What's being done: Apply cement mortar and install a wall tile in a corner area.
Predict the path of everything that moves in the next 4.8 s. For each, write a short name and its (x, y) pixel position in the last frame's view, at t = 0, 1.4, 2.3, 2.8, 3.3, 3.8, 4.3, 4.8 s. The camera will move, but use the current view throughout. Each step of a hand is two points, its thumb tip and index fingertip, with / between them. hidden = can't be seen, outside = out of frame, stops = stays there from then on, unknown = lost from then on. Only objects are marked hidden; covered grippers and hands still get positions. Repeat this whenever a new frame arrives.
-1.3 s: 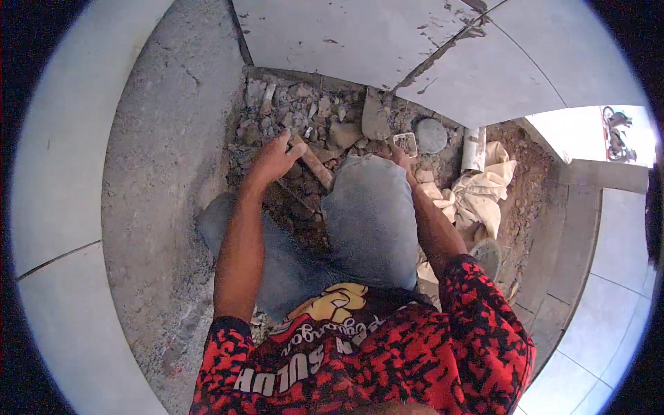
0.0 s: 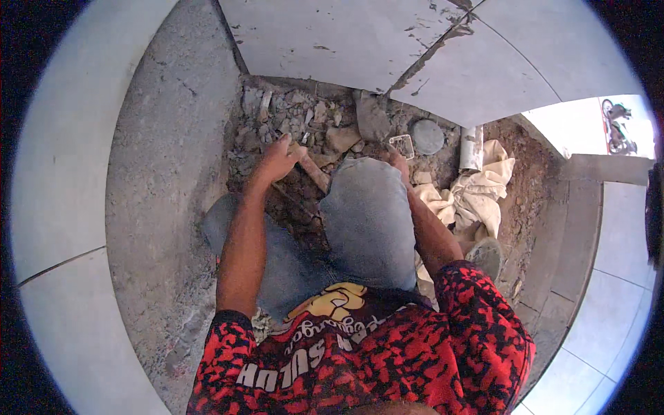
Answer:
steel masonry trowel: (375, 123) (489, 258) (383, 128) (378, 128) (374, 142) (360, 127) stops
left hand: (304, 150)/(287, 136) (299, 127)/(283, 120) (289, 134)/(271, 126) (283, 133)/(263, 125) (286, 133)/(264, 125) (279, 138)/(258, 128) stops
right hand: (380, 159)/(385, 151) (470, 288)/(483, 281) (362, 157)/(373, 155) (368, 155)/(377, 156) (376, 169)/(376, 170) (356, 152)/(356, 145) (349, 148)/(349, 144) (350, 144)/(353, 148)

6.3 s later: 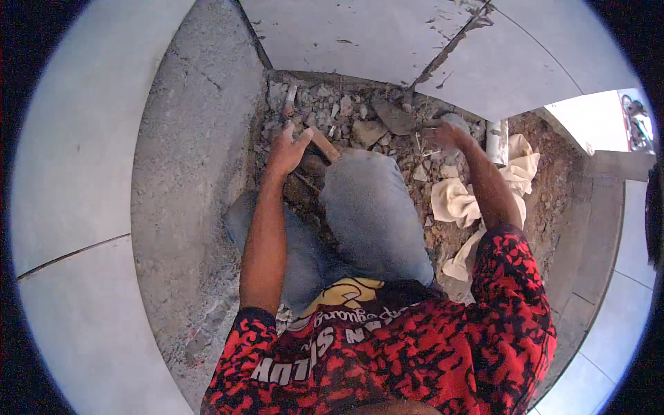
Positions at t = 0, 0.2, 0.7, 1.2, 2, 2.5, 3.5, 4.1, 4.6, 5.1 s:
steel masonry trowel: (397, 119) (392, 117) (390, 107) (387, 129) (502, 275) (412, 136) (380, 110) (369, 99) stops
left hand: (311, 131)/(289, 124) (311, 135)/(289, 128) (311, 140)/(287, 132) (312, 136)/(290, 129) (329, 119)/(316, 116) (329, 118)/(309, 111) (320, 127)/(301, 117) (317, 139)/(294, 129) (344, 95)/(326, 98) (337, 95)/(330, 98)
right hand: (437, 145)/(422, 138) (428, 131)/(420, 125) (417, 121)/(413, 116) (415, 157)/(416, 145) (495, 303)/(488, 299) (444, 186)/(446, 180) (409, 130)/(411, 121) (402, 117)/(400, 107) (400, 121)/(404, 114) (402, 122)/(403, 109)

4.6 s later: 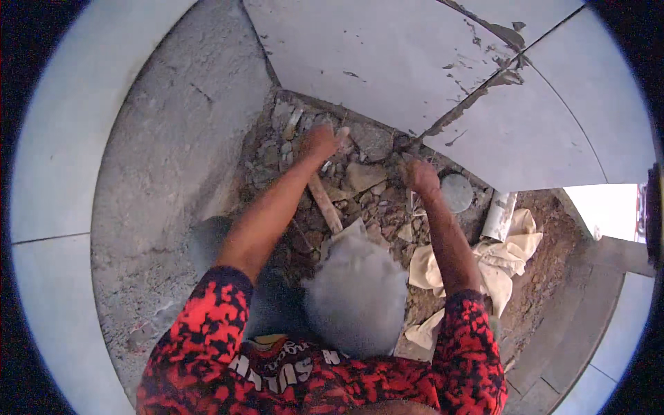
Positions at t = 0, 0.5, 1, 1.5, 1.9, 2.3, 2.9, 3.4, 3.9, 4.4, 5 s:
steel masonry trowel: (375, 142) (374, 143) (374, 143) (371, 143) (373, 139) (371, 137) (366, 163) (435, 266) (460, 358) (453, 264) (407, 208)
left hand: (346, 131)/(329, 129) (342, 129)/(335, 130) (341, 129)/(337, 127) (342, 129)/(336, 129) (343, 125)/(330, 128) (344, 157)/(330, 153) (351, 222)/(340, 212) (345, 208)/(340, 186) (351, 205)/(349, 188) (344, 149)/(333, 143) (345, 132)/(338, 131)
right hand: (401, 171)/(408, 164) (403, 172)/(408, 158) (404, 173)/(412, 162) (398, 171)/(404, 160) (398, 168)/(401, 152) (397, 169)/(398, 155) (401, 194)/(400, 180) (434, 316)/(447, 306) (447, 384)/(438, 379) (446, 285)/(451, 274) (418, 257)/(426, 243)

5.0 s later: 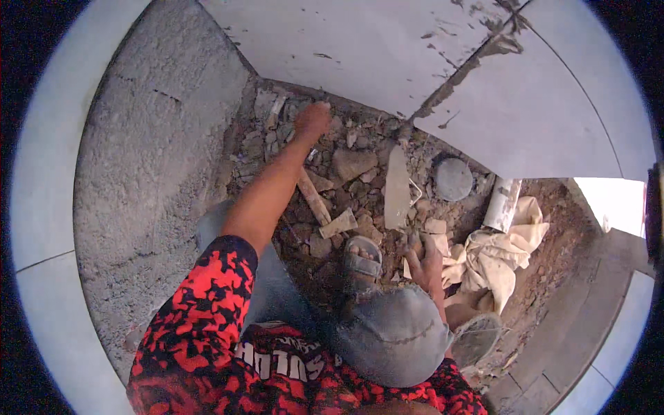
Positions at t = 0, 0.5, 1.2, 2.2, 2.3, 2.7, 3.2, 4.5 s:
steel masonry trowel: (396, 197) (411, 193) (367, 155) (338, 113) (334, 111) (330, 108) (311, 121) (476, 304)
small thin tile shard: (326, 105) (320, 106) hidden (280, 144) (285, 145) (286, 146) hidden hidden
left hand: (332, 116)/(325, 116) (325, 118)/(321, 120) (289, 146)/(281, 147) (270, 156)/(263, 164) (271, 161)/(267, 165) (272, 163)/(266, 170) (271, 155)/(267, 163) (283, 138)/(284, 138)
right hand: (408, 251)/(418, 236) (412, 246)/(421, 235) (399, 206)/(407, 185) (368, 137)/(372, 129) (363, 136)/(369, 129) (363, 143)/(364, 122) (349, 160)/(354, 140) (456, 341)/(455, 335)

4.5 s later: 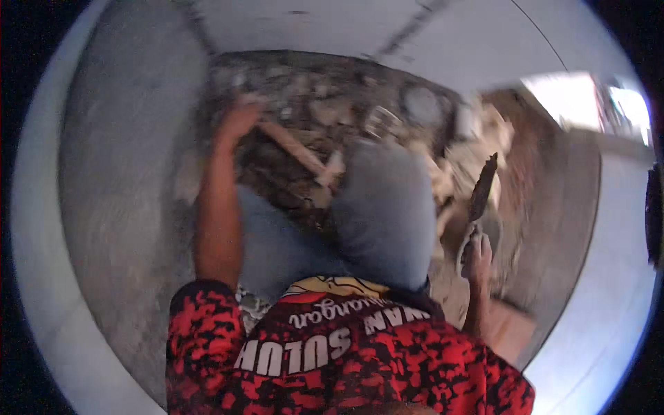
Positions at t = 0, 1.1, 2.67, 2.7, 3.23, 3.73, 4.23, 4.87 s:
steel masonry trowel: (480, 197) (280, 68) (269, 64) (269, 64) (266, 65) (294, 73) (475, 210) (477, 201)
small thin tile shard: hidden (262, 104) (266, 101) (266, 101) (264, 101) (233, 78) (234, 69) hidden
left hand: (260, 103)/(257, 104) (250, 124)/(243, 131) (253, 121)/(248, 120) (253, 121)/(248, 119) (251, 120)/(245, 120) (232, 98)/(232, 110) (233, 75)/(231, 75) (247, 101)/(249, 97)
right hand: (477, 233)/(473, 229) (309, 80)/(317, 70) (303, 83)/(303, 69) (302, 82)/(302, 69) (303, 83)/(306, 76) (331, 103)/(334, 88) (474, 255)/(488, 242) (471, 244)/(470, 242)

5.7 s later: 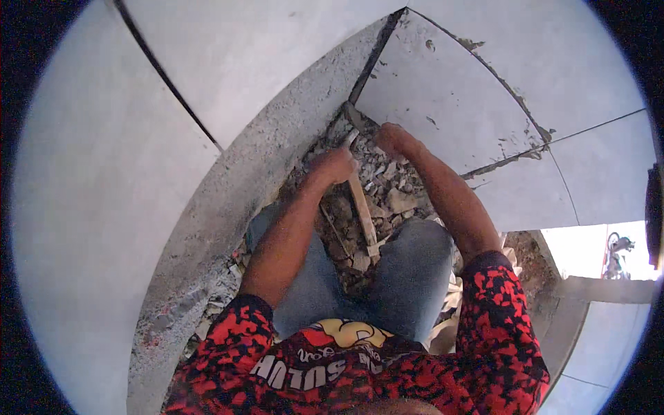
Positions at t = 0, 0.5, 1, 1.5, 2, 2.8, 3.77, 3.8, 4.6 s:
steel masonry trowel: (358, 119) (362, 109) (365, 94) (382, 80) (368, 120) (406, 104) (473, 362) (470, 366) (443, 381)
left hand: (354, 165)/(345, 164) (356, 168)/(346, 167) (349, 163)/(337, 161) (348, 158)/(339, 157) (346, 157)/(337, 163) (349, 129)/(344, 132) (379, 146)/(374, 144) (382, 148)/(376, 146) (378, 166)/(371, 164)
right hand: (375, 143)/(377, 141) (376, 131)/(387, 136) (386, 120)/(395, 127) (407, 110)/(410, 122) (400, 148)/(402, 136) (446, 150)/(454, 136) (452, 380)/(460, 382) (446, 384)/(451, 387) outside/(431, 413)

